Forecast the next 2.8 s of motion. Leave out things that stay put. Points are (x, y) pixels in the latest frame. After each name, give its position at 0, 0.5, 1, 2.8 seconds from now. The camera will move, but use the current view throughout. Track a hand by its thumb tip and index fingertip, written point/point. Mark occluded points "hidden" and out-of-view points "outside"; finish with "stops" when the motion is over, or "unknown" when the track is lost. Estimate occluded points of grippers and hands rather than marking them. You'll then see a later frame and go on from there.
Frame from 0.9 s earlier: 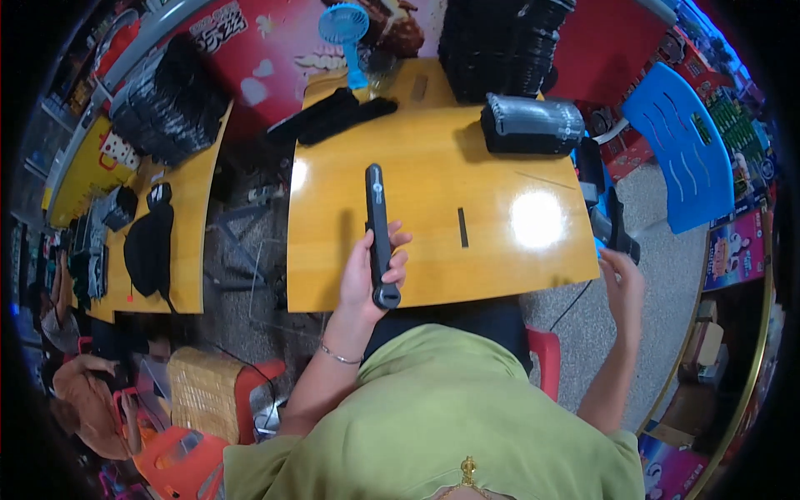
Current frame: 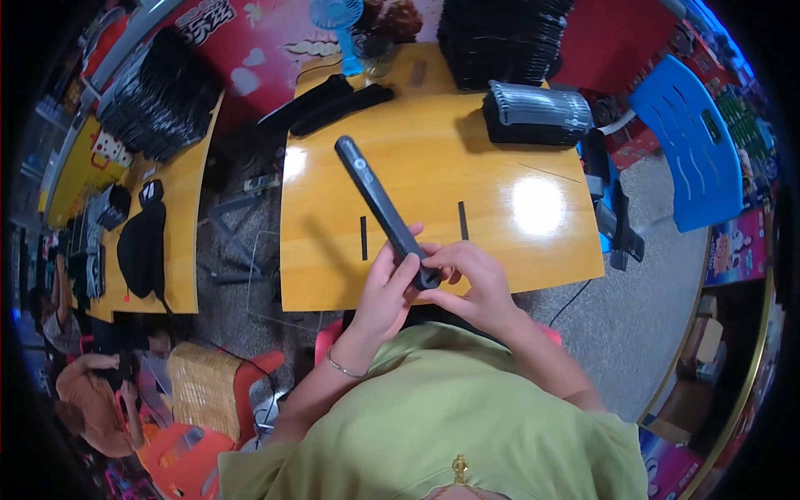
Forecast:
black Wrap-It Storage strap: (385, 211) (356, 212) (367, 210) (319, 252)
thin wooden stick: (549, 172) (535, 181) (451, 255) (425, 251)
left hand: (413, 247)/(418, 223) (402, 253)/(391, 219) (413, 243)/(405, 211) (409, 242)/(386, 219)
right hand: (433, 286)/(439, 256) (545, 182)/(550, 174) (472, 264)/(457, 245) (439, 261)/(432, 231)

